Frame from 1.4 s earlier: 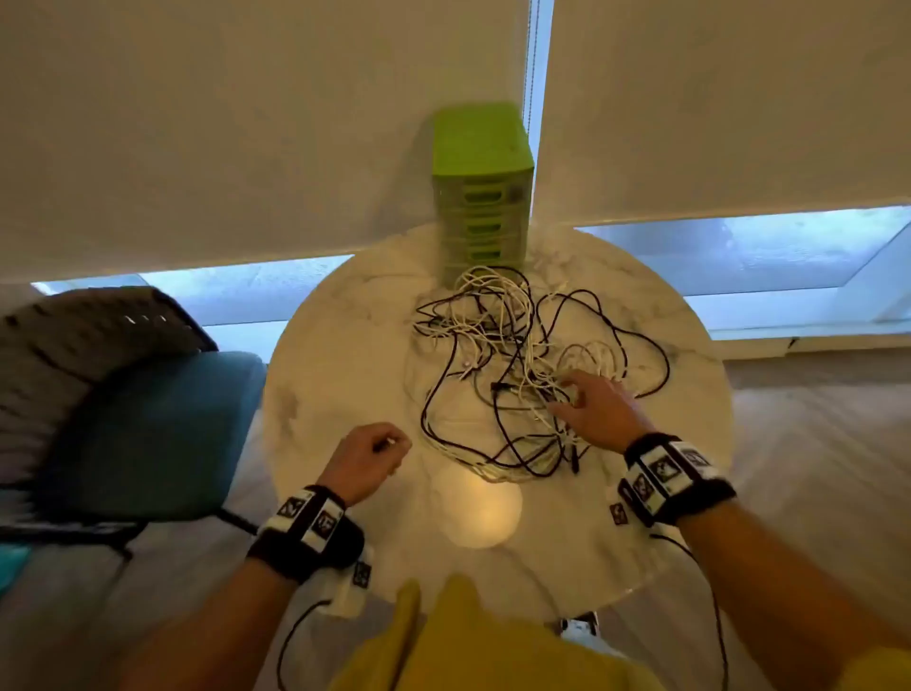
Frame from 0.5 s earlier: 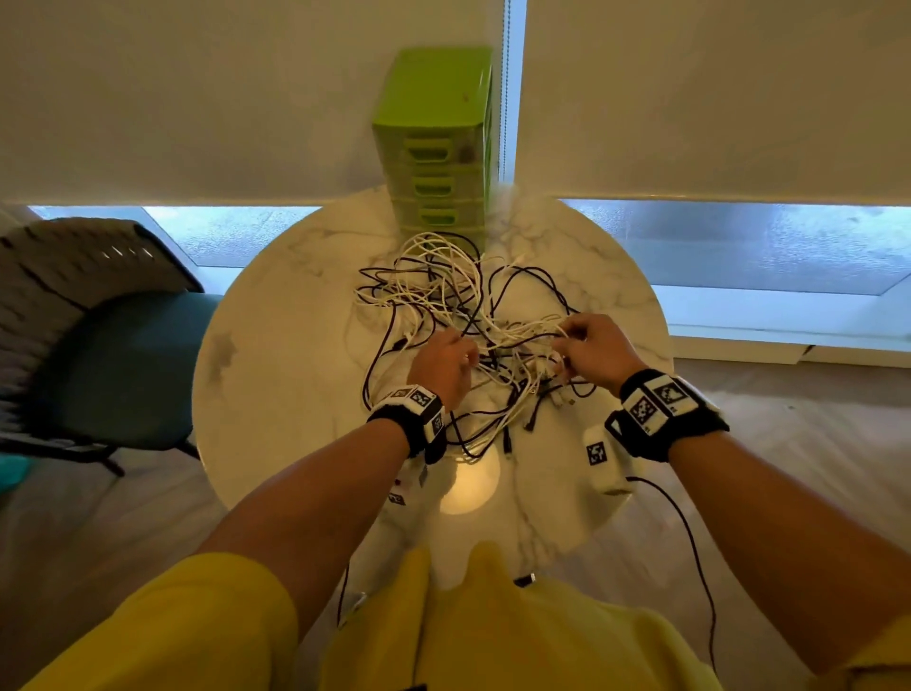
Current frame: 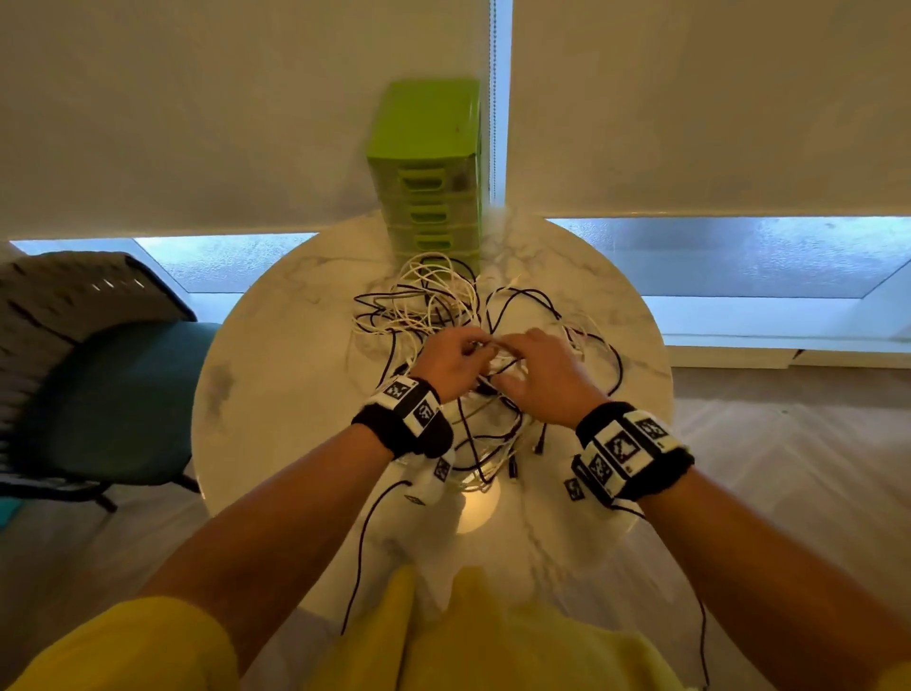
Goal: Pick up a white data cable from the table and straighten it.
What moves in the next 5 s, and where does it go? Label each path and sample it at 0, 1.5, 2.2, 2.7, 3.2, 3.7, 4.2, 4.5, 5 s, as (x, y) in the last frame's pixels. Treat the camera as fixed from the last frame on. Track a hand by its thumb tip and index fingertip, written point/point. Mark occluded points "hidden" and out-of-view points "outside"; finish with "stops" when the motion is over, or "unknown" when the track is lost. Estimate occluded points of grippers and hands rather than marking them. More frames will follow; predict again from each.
white data cable: (491, 346) (392, 204) (398, 256) (430, 227) (400, 280) (455, 283) (258, 162) (417, 194) (500, 328)
left hand: (491, 347)/(494, 346) (378, 258)/(403, 244) (392, 215)/(412, 210) (431, 281)/(438, 259) (323, 168)/(334, 187) (444, 339)/(458, 305) (378, 175)/(388, 209) (309, 156)/(390, 212) (482, 221)/(504, 236)
right hand: (498, 370)/(496, 345) (437, 168)/(423, 189) (470, 333)/(433, 331) (422, 223)/(407, 243) (437, 317)/(441, 339) (451, 250)/(456, 283) (426, 368)/(429, 375) (449, 268)/(444, 297) (783, 436)/(790, 450)

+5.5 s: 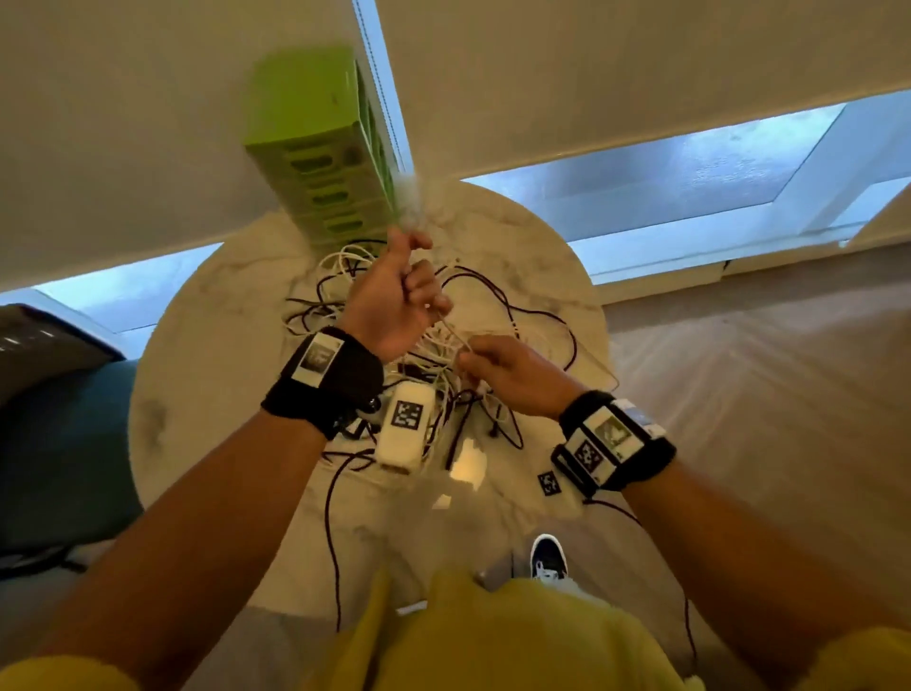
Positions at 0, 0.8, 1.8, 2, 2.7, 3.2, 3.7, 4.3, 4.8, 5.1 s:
white data cable: (450, 332) (311, 403) (352, 357) (328, 356) (344, 433) (322, 438) (335, 454) (359, 472) (364, 468) (365, 466)
white data cable: hidden (415, 343) (335, 307) (312, 302) (292, 223) (292, 244) (264, 169) (354, 186) (322, 178) (394, 163)
left hand: (401, 230)/(430, 250) (280, 335)/(304, 342) (311, 276)/(338, 294) (247, 247)/(275, 265) (331, 248)/(348, 267) (253, 178)/(293, 210) (325, 237)/(331, 244) (296, 242)/(292, 266) (329, 245)/(314, 263) (328, 243)/(312, 262)
right hand: (455, 353)/(462, 380) (420, 379)/(421, 380) (320, 294)/(340, 284) (345, 332)/(363, 325) (299, 211)/(289, 187) (336, 286)/(340, 279) (308, 215)/(297, 232) (499, 198)/(438, 212) (332, 142)/(333, 158) (447, 147)/(458, 95)

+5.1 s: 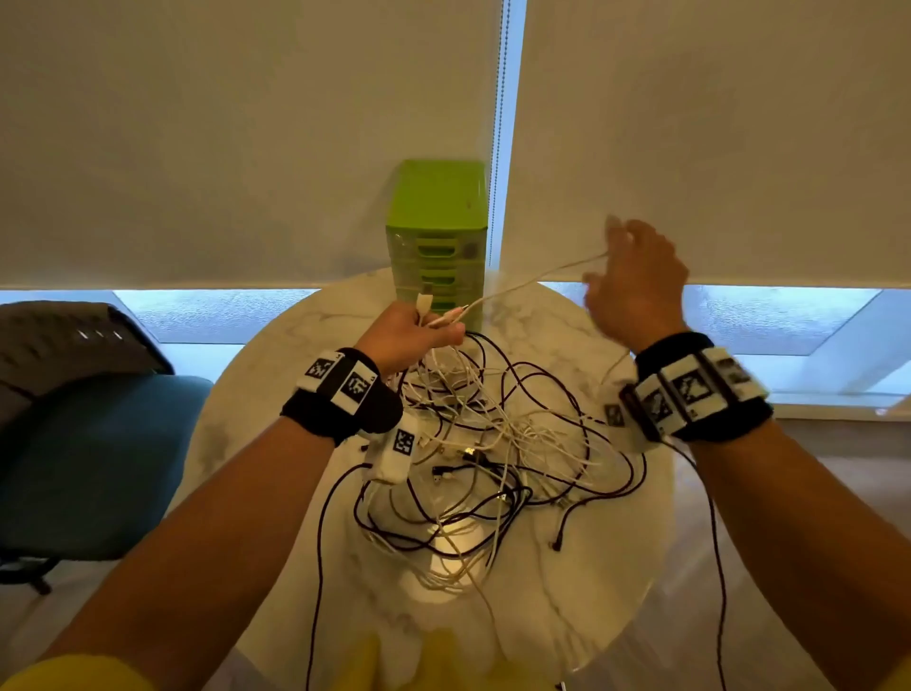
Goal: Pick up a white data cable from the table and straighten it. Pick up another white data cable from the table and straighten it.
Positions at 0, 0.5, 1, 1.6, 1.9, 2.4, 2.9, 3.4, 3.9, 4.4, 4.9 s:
white data cable: (458, 553) (453, 559) (548, 431) (536, 468) (507, 497) hidden hidden hidden hidden hidden hidden
white data cable: (541, 278) (600, 191) (547, 395) (532, 431) (494, 455) (462, 466) (494, 447) (496, 446) (449, 423) (443, 404) hidden
white data cable: hidden hidden hidden hidden hidden hidden hidden hidden (523, 394) (497, 401) (532, 276)
left hand: (464, 330)/(450, 345) (468, 339)/(451, 371) (569, 288)/(592, 323) (514, 326)/(530, 356) (453, 347)/(486, 396) (442, 350)/(451, 391) (505, 391)/(509, 353) (498, 360)/(514, 356) (443, 292)/(456, 290) (443, 277)/(460, 276) (485, 347)/(487, 360)
right hand: (588, 274)/(603, 235) (648, 223)/(627, 245) (685, 338)/(706, 320) (605, 557)/(596, 538) (557, 490)/(552, 496) (549, 431)/(554, 425) (521, 370)/(516, 362) (489, 336)/(482, 289) (544, 383)/(547, 390) (520, 398)/(516, 416) (540, 215)/(524, 238)

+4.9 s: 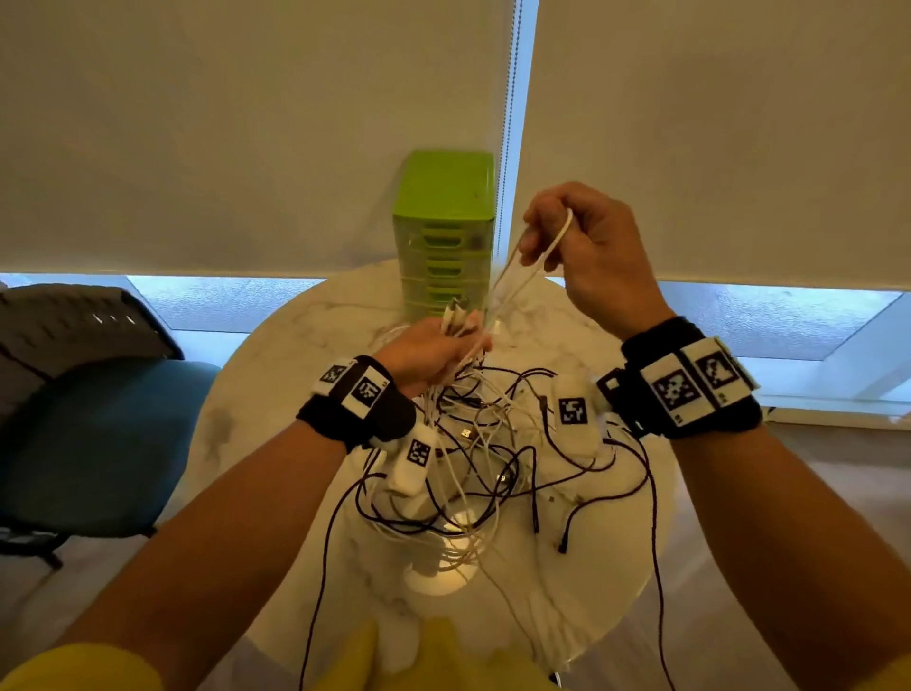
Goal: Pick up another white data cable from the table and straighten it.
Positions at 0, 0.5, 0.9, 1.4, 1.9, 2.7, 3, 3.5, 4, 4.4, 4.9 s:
white data cable: (534, 264) (482, 312) (535, 282) (560, 235) (541, 312) (628, 427) (605, 466) (589, 454) (493, 471) (482, 468) (470, 473)
white data cable: hidden hidden hidden hidden hidden hidden hidden hidden (593, 433) (476, 405) (449, 390)
left hand: (486, 335)/(488, 348) (485, 305)/(482, 320) (450, 323)/(455, 347) (452, 337)/(453, 360) (497, 340)/(499, 362) (648, 301)/(661, 338) (594, 352)/(602, 389) (499, 329)/(492, 379) (461, 374)/(456, 387) (454, 363)/(472, 374) (444, 355)/(461, 357)
right hand: (543, 201)/(526, 224) (492, 302)/(478, 313) (613, 275)/(611, 267) (614, 224)/(596, 233) (575, 300)/(568, 321) (586, 469)/(575, 459) (616, 489)/(628, 493) (664, 488)/(681, 487) (595, 423)/(595, 429) (504, 414)/(486, 415) (500, 440)/(486, 445)

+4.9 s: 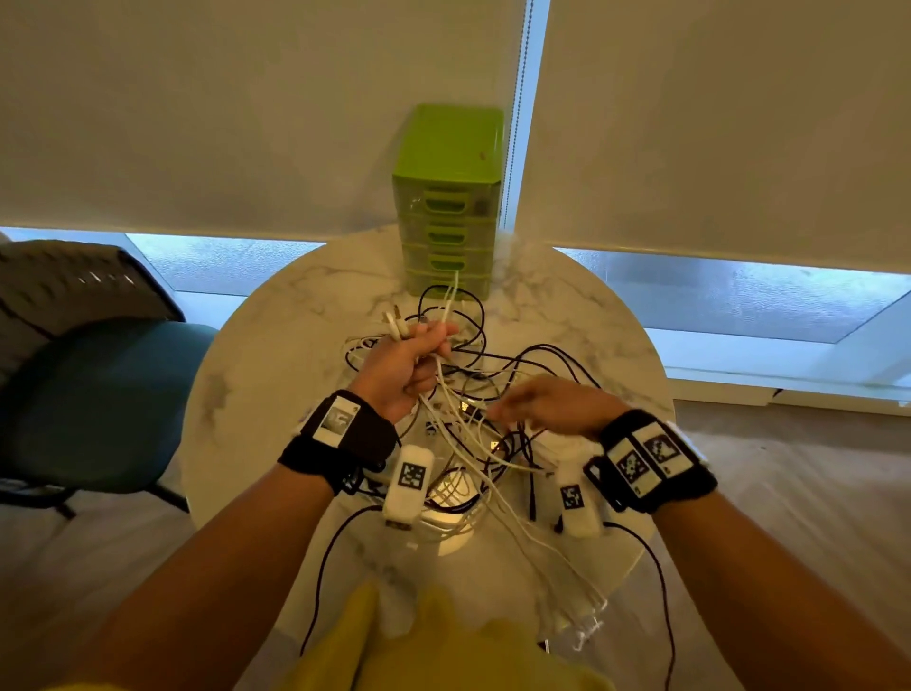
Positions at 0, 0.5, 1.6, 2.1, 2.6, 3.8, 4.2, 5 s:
white data cable: (444, 363) (479, 322) (458, 338) (481, 284) (449, 336) (544, 330) (536, 340) (671, 282)
left hand: (440, 327)/(457, 329) (477, 374)/(466, 397) (459, 287)/(464, 276) (459, 332)/(450, 323) (451, 300)/(460, 311) (555, 373)/(551, 368) (504, 282)/(521, 296) (551, 379)/(549, 400)
right hand: (495, 417)/(480, 421) (468, 253)/(454, 270) (463, 313)/(449, 355) (492, 236)/(469, 247) (437, 348)/(449, 371) (531, 261)/(502, 311) (529, 399)/(528, 401) (703, 217)/(674, 259)

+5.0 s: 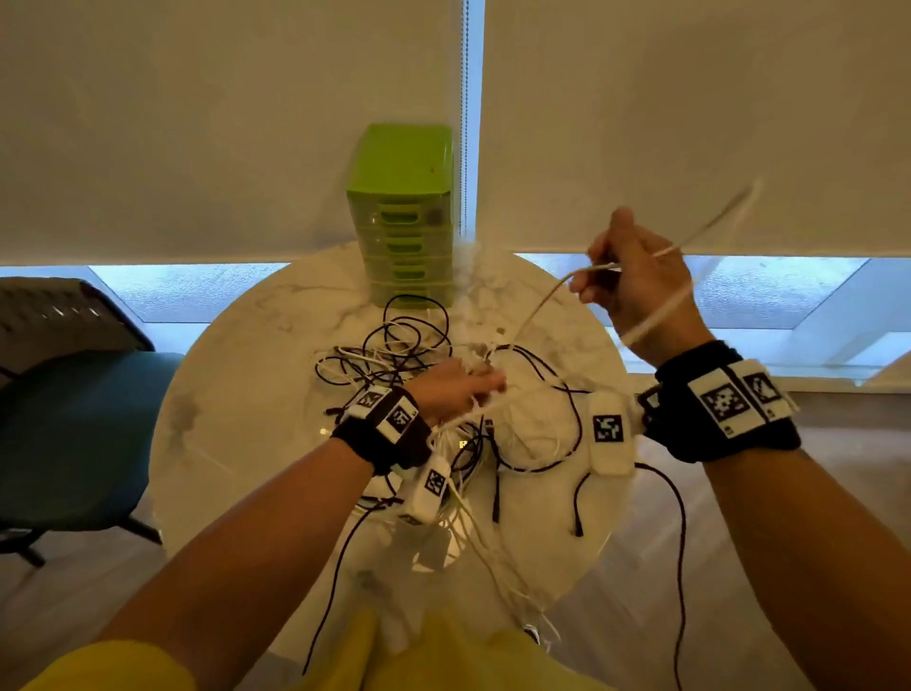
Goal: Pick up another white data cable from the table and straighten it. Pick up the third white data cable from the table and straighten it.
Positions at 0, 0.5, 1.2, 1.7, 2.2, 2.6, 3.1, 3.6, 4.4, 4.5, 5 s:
white data cable: (598, 271) (596, 400) (718, 356) (675, 419) (630, 422) (523, 460) (428, 444) (419, 432) (409, 452) (407, 455) (402, 444)
left hand: (504, 372)/(503, 391) (525, 303)/(519, 301) (672, 363)/(677, 350) (701, 337)/(705, 363) (625, 316)/(644, 330) (476, 344)/(479, 386) (354, 311)/(375, 367) (361, 301)/(359, 347) (400, 377)/(397, 367) (392, 357)/(395, 361) (388, 354)/(390, 352)
right hand: (615, 209)/(593, 249) (600, 392)/(580, 410) (734, 370)/(704, 375) (783, 400)/(832, 408) (615, 446)/(643, 475) (555, 447)/(542, 439) (523, 439)/(534, 433) (519, 405)/(521, 384) (370, 322)/(356, 311) (358, 332)/(340, 316) (366, 317)/(347, 312)

